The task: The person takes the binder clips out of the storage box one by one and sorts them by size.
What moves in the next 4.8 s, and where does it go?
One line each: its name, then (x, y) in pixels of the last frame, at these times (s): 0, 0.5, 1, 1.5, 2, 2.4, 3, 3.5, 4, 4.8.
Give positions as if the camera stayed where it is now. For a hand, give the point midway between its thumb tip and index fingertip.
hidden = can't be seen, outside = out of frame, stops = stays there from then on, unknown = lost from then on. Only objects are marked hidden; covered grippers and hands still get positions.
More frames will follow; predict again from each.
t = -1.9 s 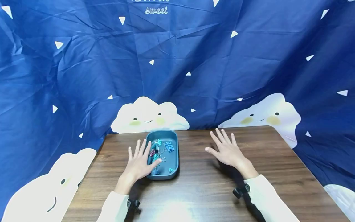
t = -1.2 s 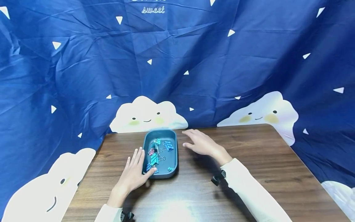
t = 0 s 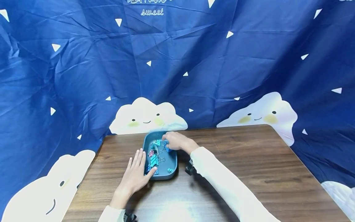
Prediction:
large blue binder clip: (168, 148) (165, 147) (165, 148) (168, 149) (168, 150) (167, 150) (166, 147) (169, 144) (174, 138) (184, 134)
right hand: (168, 143) (168, 146) (168, 147) (171, 150) (170, 148) (169, 147) (168, 144) (171, 141) (177, 136) (189, 131)

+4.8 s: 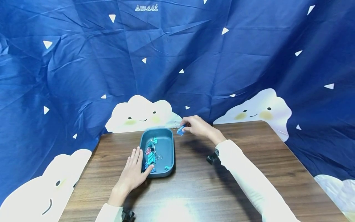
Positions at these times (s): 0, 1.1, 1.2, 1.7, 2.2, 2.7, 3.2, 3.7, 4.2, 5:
large blue binder clip: (181, 131) (190, 132) (191, 132) (194, 136) (196, 138) stops
right hand: (185, 128) (196, 128) (197, 128) (200, 132) (203, 135) (203, 137) (203, 138) (203, 138) (203, 138) (201, 133)

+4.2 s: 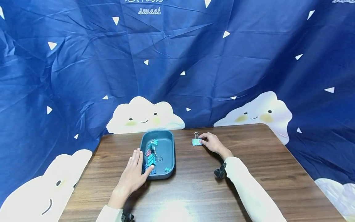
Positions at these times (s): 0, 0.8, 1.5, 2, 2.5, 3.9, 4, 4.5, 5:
right hand: (204, 140) (202, 134) (187, 134) (175, 135) (164, 138) (154, 145) (154, 145) (154, 149) (156, 151)

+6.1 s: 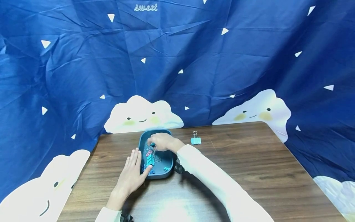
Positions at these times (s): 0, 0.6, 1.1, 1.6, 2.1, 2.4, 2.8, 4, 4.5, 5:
large teal binder clip: (153, 146) (156, 143) (158, 141) (159, 139) (160, 138) (162, 137) (165, 135) (178, 130) (187, 128) (197, 129)
right hand: (155, 147) (157, 143) (159, 142) (162, 139) (161, 137) (163, 136) (166, 134) (182, 127) (191, 125) (202, 125)

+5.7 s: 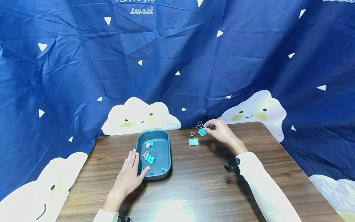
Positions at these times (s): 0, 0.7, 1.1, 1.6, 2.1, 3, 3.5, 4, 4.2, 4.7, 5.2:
large teal binder clip: (202, 131) (209, 136) (209, 138) stops
right hand: (208, 128) (215, 132) (216, 135) (214, 136) (214, 137) (217, 136) (212, 135) (201, 134) (195, 134) (178, 137) (162, 139)

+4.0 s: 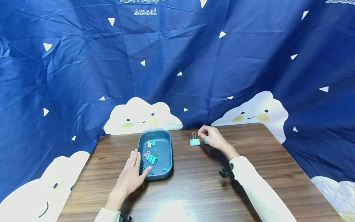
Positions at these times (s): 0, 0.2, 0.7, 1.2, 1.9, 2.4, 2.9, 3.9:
right hand: (203, 134) (196, 135) (180, 137) (164, 139) (155, 147) (156, 154) (157, 157) (158, 157)

